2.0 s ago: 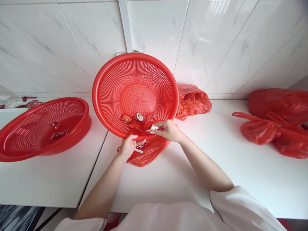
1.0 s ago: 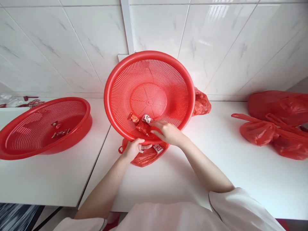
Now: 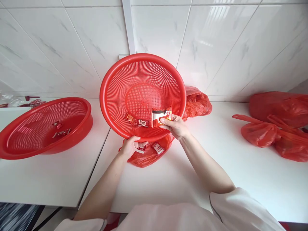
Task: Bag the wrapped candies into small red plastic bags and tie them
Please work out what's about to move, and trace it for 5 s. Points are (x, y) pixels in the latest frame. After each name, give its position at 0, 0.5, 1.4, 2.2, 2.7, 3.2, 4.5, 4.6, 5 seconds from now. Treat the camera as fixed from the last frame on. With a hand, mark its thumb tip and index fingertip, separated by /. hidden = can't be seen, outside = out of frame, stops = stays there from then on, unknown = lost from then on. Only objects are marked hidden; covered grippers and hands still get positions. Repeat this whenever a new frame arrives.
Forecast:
red plastic colander: (143, 98) (145, 99) (142, 98) (118, 89) (139, 92) (145, 96) (170, 106) (166, 105) (154, 100)
large red snack packet: (161, 117) (162, 120) (160, 121) (151, 141) stops
red candy with white label: (142, 123) (143, 123) (141, 123) (131, 117) (141, 120) (153, 136) hidden hidden hidden
red and gold wrapped candy: (130, 118) (130, 118) (128, 117) (117, 116) (127, 116) (131, 117) (142, 119) (145, 132) (151, 128)
left hand: (141, 137)/(142, 135) (142, 137)/(142, 137) (140, 136)/(142, 135) (132, 132)/(131, 132) (141, 137)/(143, 132) (142, 138)/(143, 134) (152, 145)/(155, 139) (151, 144)/(154, 137) (145, 140)/(148, 132)
right hand: (161, 120)/(159, 116) (162, 117)/(160, 118) (159, 122)/(156, 119) (151, 147)/(150, 139) (155, 130)/(155, 127) (152, 140)/(145, 136) (147, 138)/(143, 122) (147, 138)/(141, 128) (152, 128)/(146, 127)

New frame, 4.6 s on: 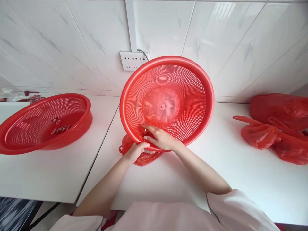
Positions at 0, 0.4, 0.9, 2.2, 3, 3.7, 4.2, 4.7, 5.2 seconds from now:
red plastic colander: (166, 104) (154, 98) (126, 91) (128, 98) (174, 38) hidden outside (14, 147) (13, 146)
red plastic colander: (45, 123) (45, 123) (45, 123) (45, 123) (48, 121) hidden hidden (118, 109) (120, 105)
red and gold wrapped candy: (144, 131) (151, 127) (154, 121) hidden hidden hidden hidden hidden hidden
left hand: (150, 143)/(153, 136) (144, 138)/(147, 130) (131, 130)/(133, 129) (129, 130)/(129, 131) (75, 137)/(56, 139) unknown
right hand: (146, 137)/(141, 126) (151, 127)/(145, 125) (156, 121)/(151, 118) (161, 122)/(161, 110) (196, 107)/(208, 97) (133, 146)/(132, 133) (74, 162)/(75, 147) (72, 158)/(77, 130) (166, 129)/(164, 129)

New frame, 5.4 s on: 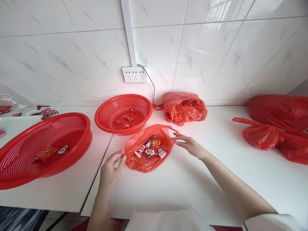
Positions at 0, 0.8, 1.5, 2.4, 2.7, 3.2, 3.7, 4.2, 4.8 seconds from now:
small red plastic bag: (149, 149) hidden (163, 147) hidden (167, 139) (165, 134) (173, 136) (169, 148) (229, 154)
left hand: (126, 157)/(125, 159) (159, 138)/(159, 116) (145, 113)/(156, 112) (143, 122)/(158, 122) (145, 119)/(157, 120) (124, 122)/(128, 109) (125, 126)/(135, 116) (143, 136)/(145, 129) (142, 134)/(143, 128)
right hand: (176, 141)/(171, 139) (175, 125)/(167, 120) (175, 119)/(174, 116) (160, 123)/(154, 115) (166, 117)/(168, 115) (196, 100)/(186, 104) (210, 100)/(201, 108) (161, 146)/(161, 131) unknown

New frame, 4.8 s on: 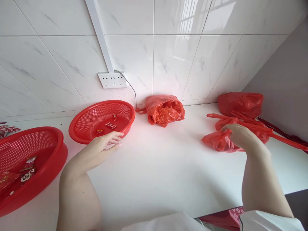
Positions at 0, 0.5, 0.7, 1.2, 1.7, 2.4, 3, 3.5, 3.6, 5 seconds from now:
small red plastic bag: (203, 152) (246, 150) stops
small red plastic bag: hidden hidden (167, 115) (152, 121) (139, 129) (143, 134) (145, 165) (158, 168) (165, 166) (153, 144)
left hand: (122, 144)/(124, 137) (125, 143)/(127, 137) (128, 144)/(129, 138) (147, 140)/(143, 123) (135, 133)/(137, 127) (128, 145)/(131, 124) (153, 164)/(159, 152) (120, 141)/(120, 152) (121, 140)/(121, 137) (146, 153)/(149, 156)

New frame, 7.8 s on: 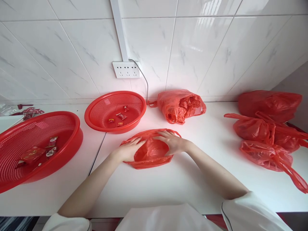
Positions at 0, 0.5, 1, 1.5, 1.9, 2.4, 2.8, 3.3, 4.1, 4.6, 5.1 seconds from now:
red plastic colander: (116, 112) (116, 112) (119, 109) (130, 99) (139, 104) (135, 105) (129, 103) (122, 95) (137, 97) (123, 98) (147, 98)
small red plastic bag: (151, 150) (147, 144) (152, 151) stops
red candy packet with white lettering: (121, 116) (121, 116) (125, 112) (140, 114) (146, 124) (149, 135) (151, 138) (153, 144) stops
dark red wrapped candy: (125, 108) (125, 108) (132, 104) (152, 107) (151, 114) (151, 122) (148, 120) (150, 117) (151, 130) (151, 138) (163, 151)
orange and red wrapped candy: hidden hidden (120, 121) (130, 118) (136, 126) (134, 128) (132, 127) (132, 125) (133, 130) (130, 129) (142, 134)
red candy with white label: hidden hidden (127, 124) (139, 121) (140, 122) (137, 123) (135, 122) (136, 119) (139, 122) (133, 121) (148, 124)
yellow and dark red wrapped candy: (111, 120) (111, 120) (112, 116) (122, 117) (129, 123) (127, 124) (124, 125) (123, 124) (129, 126) (123, 127) (136, 127)
left hand: (137, 162)/(146, 140) (123, 125)/(130, 138) (116, 129)/(117, 126) (126, 133)/(124, 129) (135, 137)/(133, 133) (131, 136)/(129, 133) (129, 136)/(126, 132) (124, 137)/(120, 130) (139, 140)/(138, 134) (132, 136)/(129, 129) (143, 141)/(143, 136)
right hand: (166, 156)/(154, 138) (161, 140)/(156, 136) (158, 126)/(151, 124) (162, 123)/(158, 124) (149, 130)/(148, 120) (150, 137)/(142, 136) (154, 137)/(150, 138) (159, 118)/(158, 116) (143, 144)/(140, 127) (151, 135)/(147, 136) (146, 140)/(139, 132)

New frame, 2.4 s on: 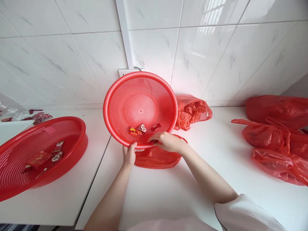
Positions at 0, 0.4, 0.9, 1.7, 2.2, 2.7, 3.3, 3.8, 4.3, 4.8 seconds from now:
red plastic colander: (141, 110) (135, 109) (129, 101) (143, 103) (129, 104) (153, 104) (134, 106) (154, 103) (142, 102) (135, 105)
red candy packet with white lettering: (155, 141) (157, 144) (159, 150) stops
dark red wrapped candy: (156, 127) (154, 125) (156, 123) (157, 136) (157, 144) (169, 159) stops
orange and red wrapped candy: (139, 133) (137, 132) (138, 131) (138, 136) (135, 134) (147, 140) (154, 144) hidden hidden hidden
red candy with white label: (142, 128) (141, 128) (141, 125) (144, 127) (138, 127) (154, 129) (143, 127) (155, 128) (153, 132) (153, 135)
yellow and dark red wrapped candy: (132, 130) (130, 131) (128, 130) (135, 132) (128, 133) (142, 134) (134, 133) (145, 135) (139, 135) (136, 136)
left hand: (137, 142)/(134, 138) (134, 141)/(132, 138) (130, 143)/(126, 135) (145, 146)/(143, 139) (138, 142)/(134, 134) (149, 147)/(148, 142) (138, 142)/(137, 137) (150, 148)/(146, 138) (143, 145)/(141, 136) (140, 143)/(140, 139)
right hand: (155, 143)/(147, 142) (160, 143)/(156, 144) (165, 124)/(164, 122) (148, 150)/(145, 133) (157, 141)/(153, 142) (152, 146)/(145, 138) (156, 140)/(155, 141) (153, 142)/(147, 134) (161, 144)/(146, 137) (158, 141)/(149, 134)

